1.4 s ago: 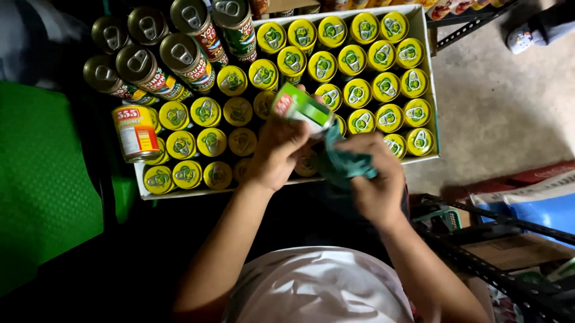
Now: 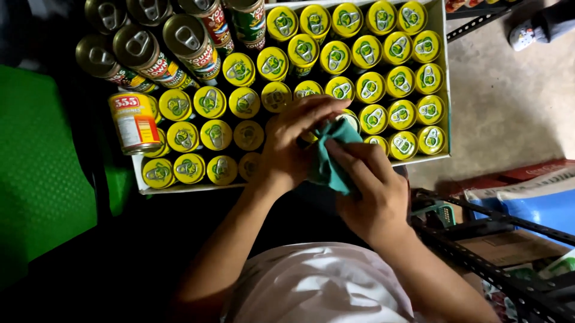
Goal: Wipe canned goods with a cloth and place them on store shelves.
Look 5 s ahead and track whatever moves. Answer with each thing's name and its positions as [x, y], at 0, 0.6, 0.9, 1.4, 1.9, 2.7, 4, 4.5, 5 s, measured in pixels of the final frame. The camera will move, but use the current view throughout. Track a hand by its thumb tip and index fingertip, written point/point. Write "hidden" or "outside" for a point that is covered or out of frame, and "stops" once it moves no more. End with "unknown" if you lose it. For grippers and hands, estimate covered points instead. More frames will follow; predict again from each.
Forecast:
green 555 sardine can: [331, 126] [325, 126] [331, 128] [335, 126] [330, 100] [308, 108] outside outside outside
teal cloth: [334, 157] [343, 151] [346, 149] [355, 148] [386, 115] [375, 118] [361, 123] [358, 120] [348, 108]
left hand: [339, 132]/[345, 107] [340, 135]/[348, 104] [343, 137]/[348, 106] [331, 141]/[350, 107] [346, 127]/[319, 77] [289, 109]/[294, 76] [476, 42]/outside outside outside
right hand: [348, 171]/[328, 150] [354, 162]/[340, 142] [354, 165]/[343, 141] [367, 174]/[357, 142] [408, 88]/[414, 89] [385, 88]/[395, 100] [390, 96]/[386, 93] [385, 99]/[386, 88] [367, 98]/[371, 87]

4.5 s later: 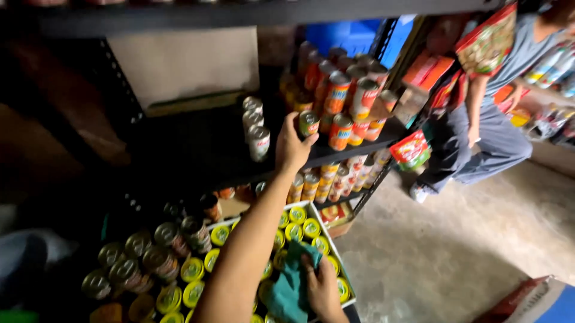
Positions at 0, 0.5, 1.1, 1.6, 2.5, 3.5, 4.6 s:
teal cloth: [292, 283] [288, 275] [290, 273] [283, 265] [275, 286] [288, 263] [214, 309]
yellow and red 555 can: [106, 314] [106, 314] [106, 314] [106, 314] [106, 314] [237, 293] [235, 281]
left hand: [314, 137]/[298, 114] [319, 132]/[297, 118] [320, 129]/[299, 126] [312, 155]/[290, 125] outside [211, 294]/[231, 274] [204, 286]/[224, 271]
right hand: [304, 261]/[304, 253] [298, 262]/[300, 253] [297, 264]/[300, 254] [294, 255]/[296, 244] [279, 264]/[279, 257] [291, 262]/[302, 247] [220, 322]/[213, 306]

